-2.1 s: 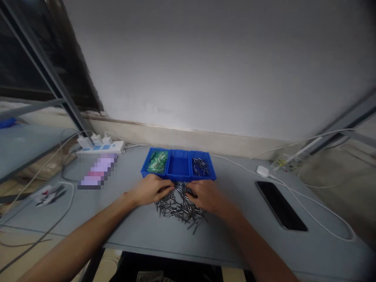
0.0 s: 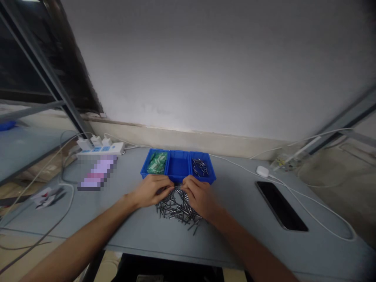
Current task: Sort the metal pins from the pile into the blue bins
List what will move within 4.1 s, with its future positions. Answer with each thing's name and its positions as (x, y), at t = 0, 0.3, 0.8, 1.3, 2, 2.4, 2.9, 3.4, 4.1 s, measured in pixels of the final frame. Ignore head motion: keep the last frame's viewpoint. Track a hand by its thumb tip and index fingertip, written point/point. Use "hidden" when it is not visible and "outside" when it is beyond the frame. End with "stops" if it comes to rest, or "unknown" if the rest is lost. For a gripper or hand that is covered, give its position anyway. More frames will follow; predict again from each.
right hand: (184, 185)/(183, 191) (179, 188)/(180, 195) (208, 165)/(208, 159) (183, 197)/(183, 194) (183, 197)/(181, 194) (183, 190)/(181, 192) (183, 190)/(177, 191) (178, 188)/(179, 193) (183, 184)/(180, 189)

